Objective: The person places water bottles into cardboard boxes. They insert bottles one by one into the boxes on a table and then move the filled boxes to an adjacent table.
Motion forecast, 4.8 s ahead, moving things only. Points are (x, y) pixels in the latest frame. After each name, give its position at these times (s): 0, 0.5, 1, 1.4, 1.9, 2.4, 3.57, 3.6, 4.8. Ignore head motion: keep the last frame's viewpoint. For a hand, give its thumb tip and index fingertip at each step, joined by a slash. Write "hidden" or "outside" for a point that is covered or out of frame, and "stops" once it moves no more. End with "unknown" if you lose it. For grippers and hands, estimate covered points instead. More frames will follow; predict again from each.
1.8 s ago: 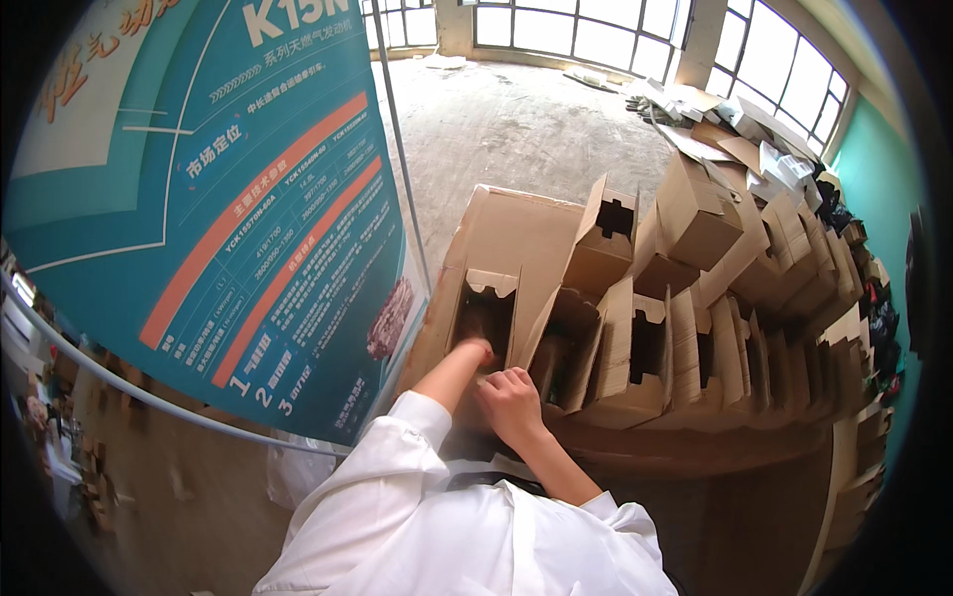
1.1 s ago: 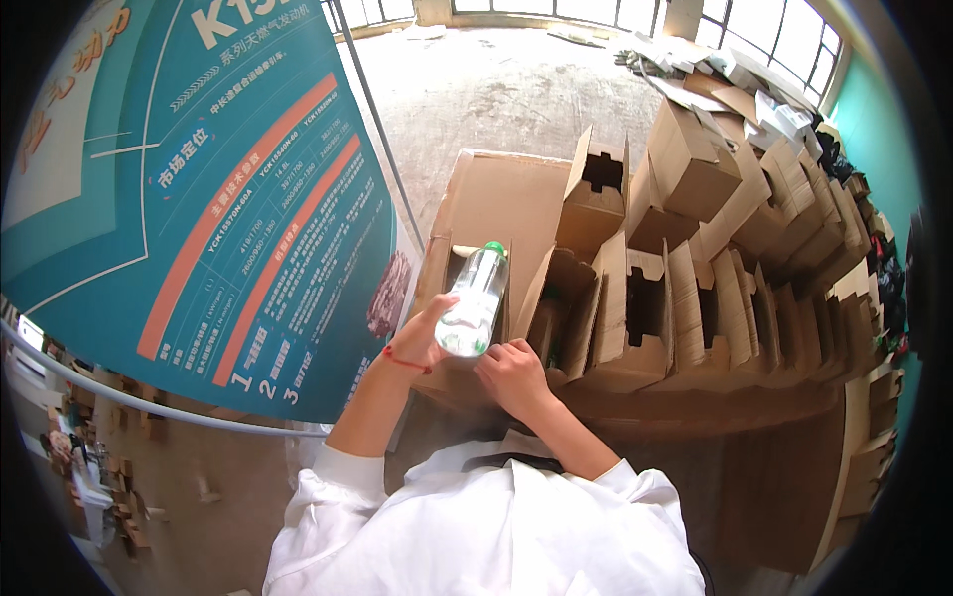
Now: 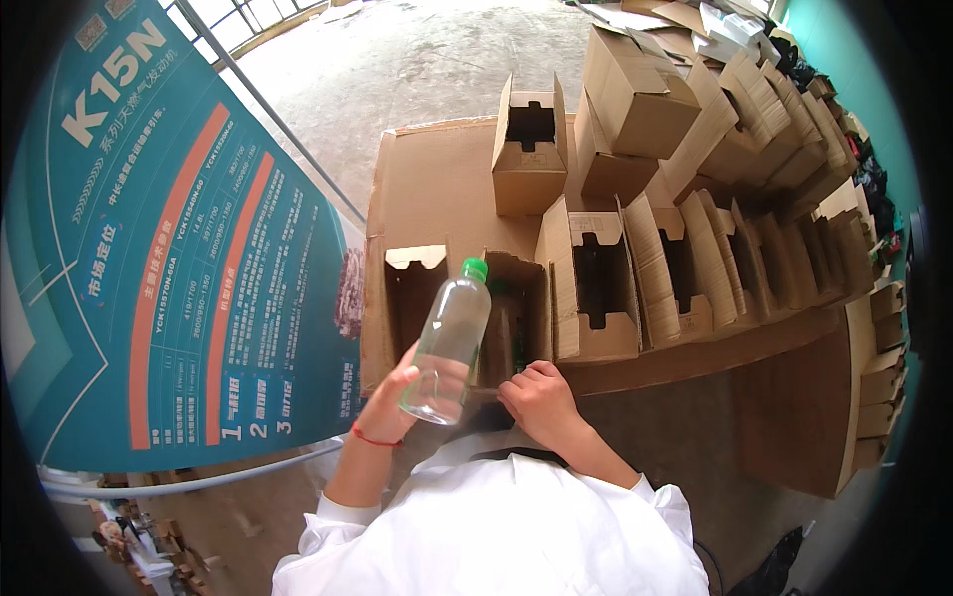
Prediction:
clear bottle with green cap: (448, 341) (485, 221) (497, 232) (518, 291) (526, 327) (513, 340) (509, 317) stops
left hand: (414, 365)/(443, 332) (484, 200)/(479, 209) (509, 221)/(493, 207) (494, 271)/(501, 258) (527, 333)/(491, 312) (514, 341)/(480, 326) (405, 348)/(373, 314) (382, 339)/(346, 308) (377, 332)/(395, 335)
right hand: (505, 395)/(513, 396) (512, 395)/(515, 398) (513, 399)/(511, 399) (512, 397)/(500, 382) (508, 396)/(503, 387) (509, 406)/(503, 398) (492, 397)/(498, 381) (489, 395)/(496, 376) (502, 363)/(519, 311)

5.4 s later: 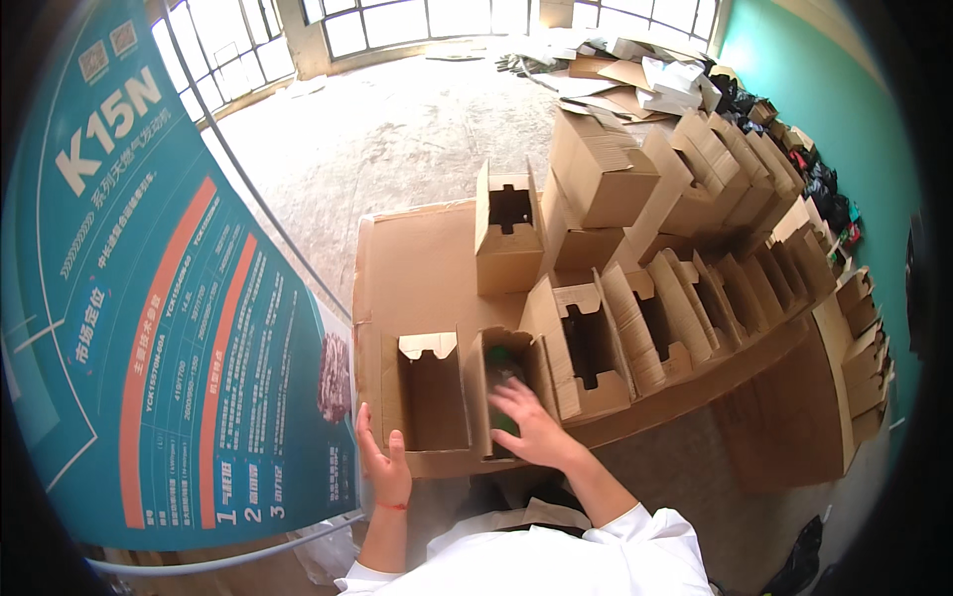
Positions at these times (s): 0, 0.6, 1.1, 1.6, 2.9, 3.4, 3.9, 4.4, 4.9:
wide open cardboard box: hidden (802, 280) (802, 280) (802, 280) (802, 280) (800, 277) (793, 282) (783, 284) (779, 283)
tall open cardboard box: hidden hidden hidden (810, 232) (810, 232) (810, 232) (810, 232) (800, 227) (798, 214)
left hand: (396, 432)/(365, 405) (518, 425)/(492, 398) (670, 456)/(681, 450) (746, 401)/(753, 393) (802, 299)/(799, 276) (801, 304)/(794, 289) (795, 305)/(787, 294) (788, 304)/(780, 298) (785, 304)/(777, 296)
right hand: (491, 435)/(493, 396) (566, 480)/(563, 461) (655, 463)/(651, 455) (754, 403)/(753, 395) (819, 304)/(820, 296) (817, 291)/(815, 310) (814, 251)/(813, 241) (798, 249)/(800, 233) (801, 233)/(803, 220)

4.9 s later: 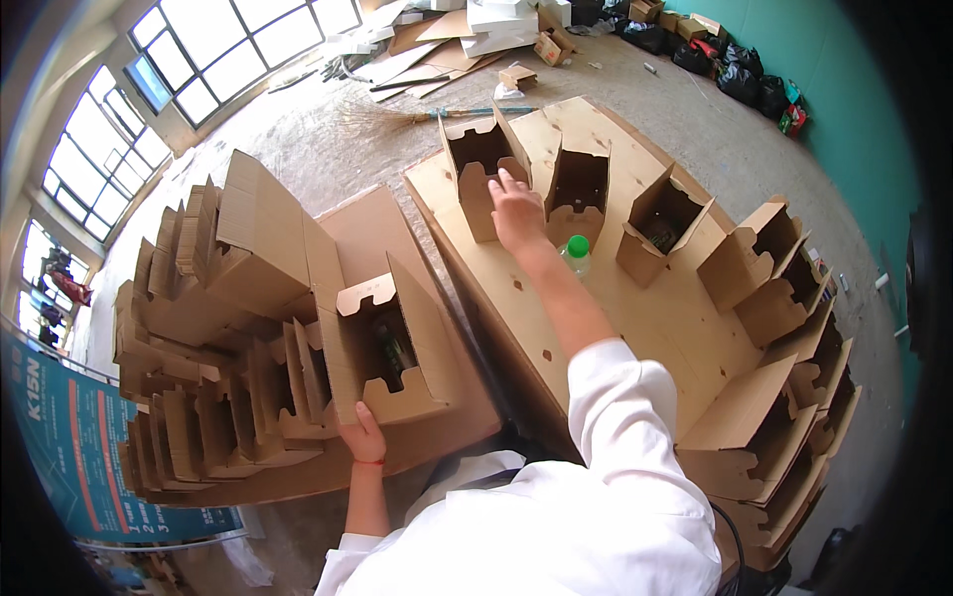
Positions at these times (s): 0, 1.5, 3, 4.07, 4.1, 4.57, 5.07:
clear bottle with green cap and label: (392, 346) (392, 346) (392, 346) (419, 360) (424, 358) (426, 367) (530, 248)
wide open cardboard box: (384, 355) (387, 354) (400, 372) (407, 367) (409, 366) (406, 370) (404, 372)
small open cardboard box with long flap: (576, 194) (580, 197) (535, 291) stops
left hand: (360, 405)/(355, 389) (361, 404)/(354, 390) (360, 422)/(352, 399) (426, 444)/(389, 402) (428, 445)/(391, 402) (417, 437)/(385, 398) (392, 426)/(378, 402)
right hand: (499, 207)/(495, 179) (559, 225)/(563, 209) (416, 455)/(416, 450) (447, 389)/(453, 374) (453, 387)/(456, 374) (407, 362)/(421, 365) (551, 300)/(566, 222)

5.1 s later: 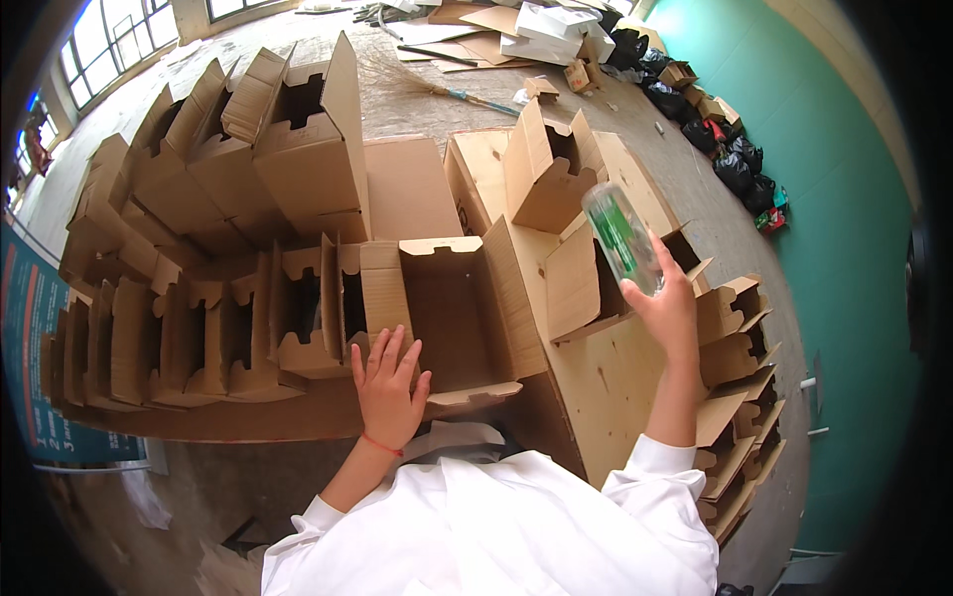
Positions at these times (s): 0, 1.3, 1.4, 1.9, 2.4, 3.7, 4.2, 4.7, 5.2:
wide open cardboard box: (451, 320) (461, 319) (457, 318) (463, 299) stops
narrow open cardboard box: (351, 308) (351, 308) (351, 308) (351, 308) (370, 310) (357, 289) (339, 282) (353, 284) (371, 298)
left hand: (425, 375)/(418, 345) (431, 370)/(426, 341) (430, 369)/(425, 342) (401, 332)/(397, 302) (364, 364)/(365, 345) (373, 312)/(360, 295) (342, 311)/(309, 270) (327, 312)/(305, 273) (274, 351)/(306, 292)
right hand: (623, 289)/(647, 234) (596, 273)/(602, 273) (599, 255)/(602, 258) (531, 271)/(532, 254) (377, 377)/(358, 342) (370, 388)/(350, 373) (413, 403)/(415, 358) (382, 369)/(369, 322) (437, 371)/(450, 317)

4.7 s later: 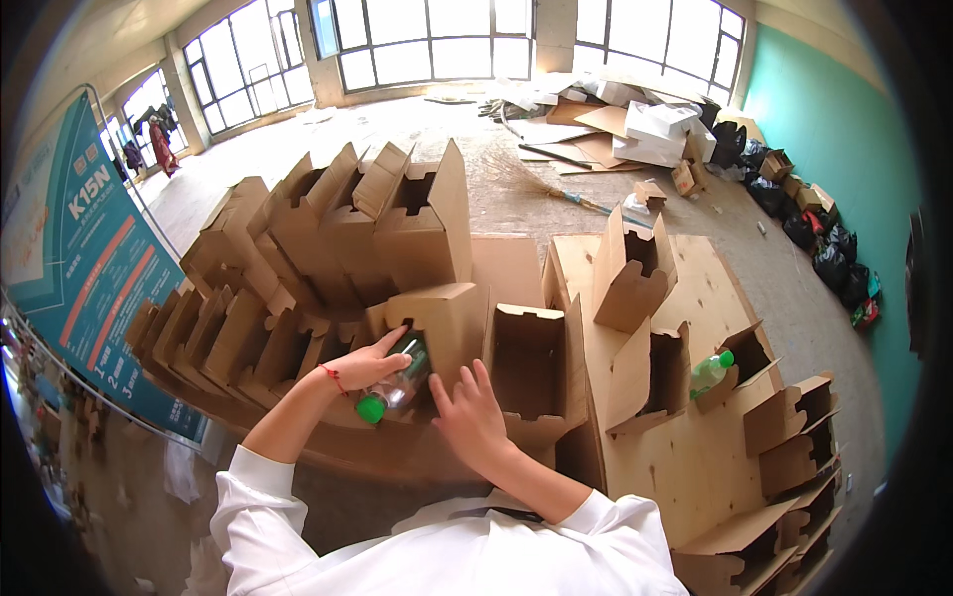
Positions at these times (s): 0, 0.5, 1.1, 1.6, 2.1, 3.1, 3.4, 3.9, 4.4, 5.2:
clear bottle with green cap and label: (396, 381) (377, 373) (518, 383) (510, 384) (499, 385) stops
narrow open cardboard box: (432, 343) (437, 348) (437, 348) (437, 348) (435, 363) (447, 403) (437, 392) (444, 398) (443, 398) (453, 397)
left hand: (406, 360)/(398, 329) (355, 361)/(392, 336) (537, 383)/(496, 357) (515, 380)/(518, 366) (466, 437)/(456, 412) (465, 468)/(469, 470) (436, 465)/(444, 455) (402, 385)/(396, 381) (402, 384)/(396, 380) (389, 382)/(388, 357)
right hand: (442, 420)/(440, 378) (485, 428)/(505, 384) (506, 448)/(509, 441) (507, 438)/(510, 416) (514, 417)/(522, 401) (525, 457)/(535, 444) (446, 484)/(434, 448) (450, 467)/(440, 449) stops

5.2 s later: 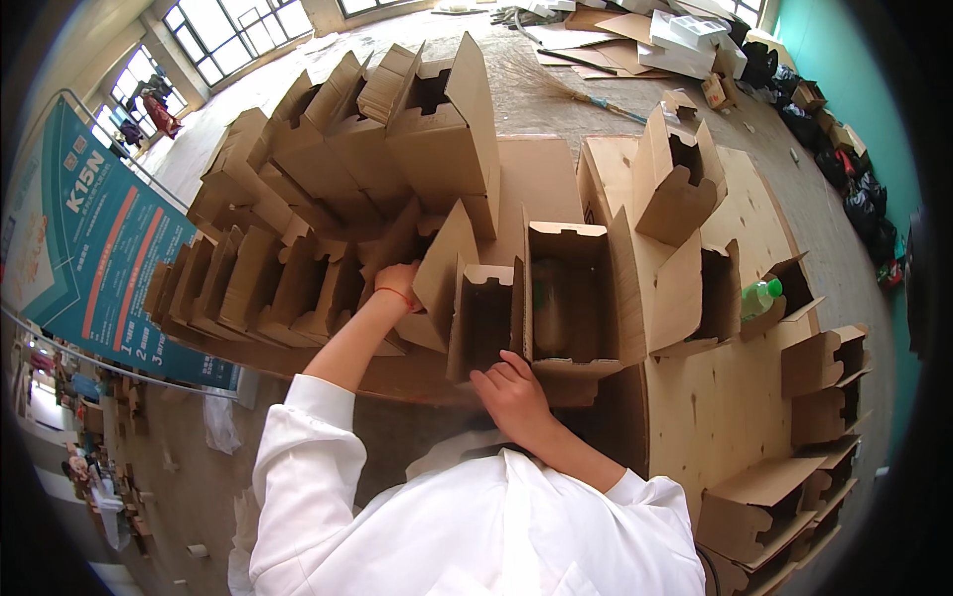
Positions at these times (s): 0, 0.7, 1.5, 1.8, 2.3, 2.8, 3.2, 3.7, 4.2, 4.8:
clear bottle with green cap: hidden hidden hidden (431, 294) (399, 274) (471, 330) (494, 323) (514, 316) (512, 340) hidden
wide open cardboard box: (573, 301) (573, 296) (545, 194) stops
narrow open cardboard box: (488, 320) (478, 318) (478, 318) (478, 318) (478, 318) (507, 330) (514, 333) (509, 335) (512, 333) (514, 324)
left hand: (417, 302)/(414, 275) (413, 328)/(409, 300) (436, 310)/(426, 288) (444, 282)/(439, 277) (370, 271)/(390, 252) (470, 342)/(480, 302) (512, 369)/(525, 320) (530, 368)/(524, 324) (501, 409)/(510, 358) (514, 394)/(513, 340)
right hand: (485, 392)/(476, 378) (555, 384)/(558, 374) (437, 357)/(433, 337) (445, 345)/(438, 338) (475, 325)/(478, 293) (546, 332)/(548, 280) (542, 342)/(539, 299) (548, 344)/(536, 307) (544, 331)/(533, 290) (509, 333)/(504, 307)

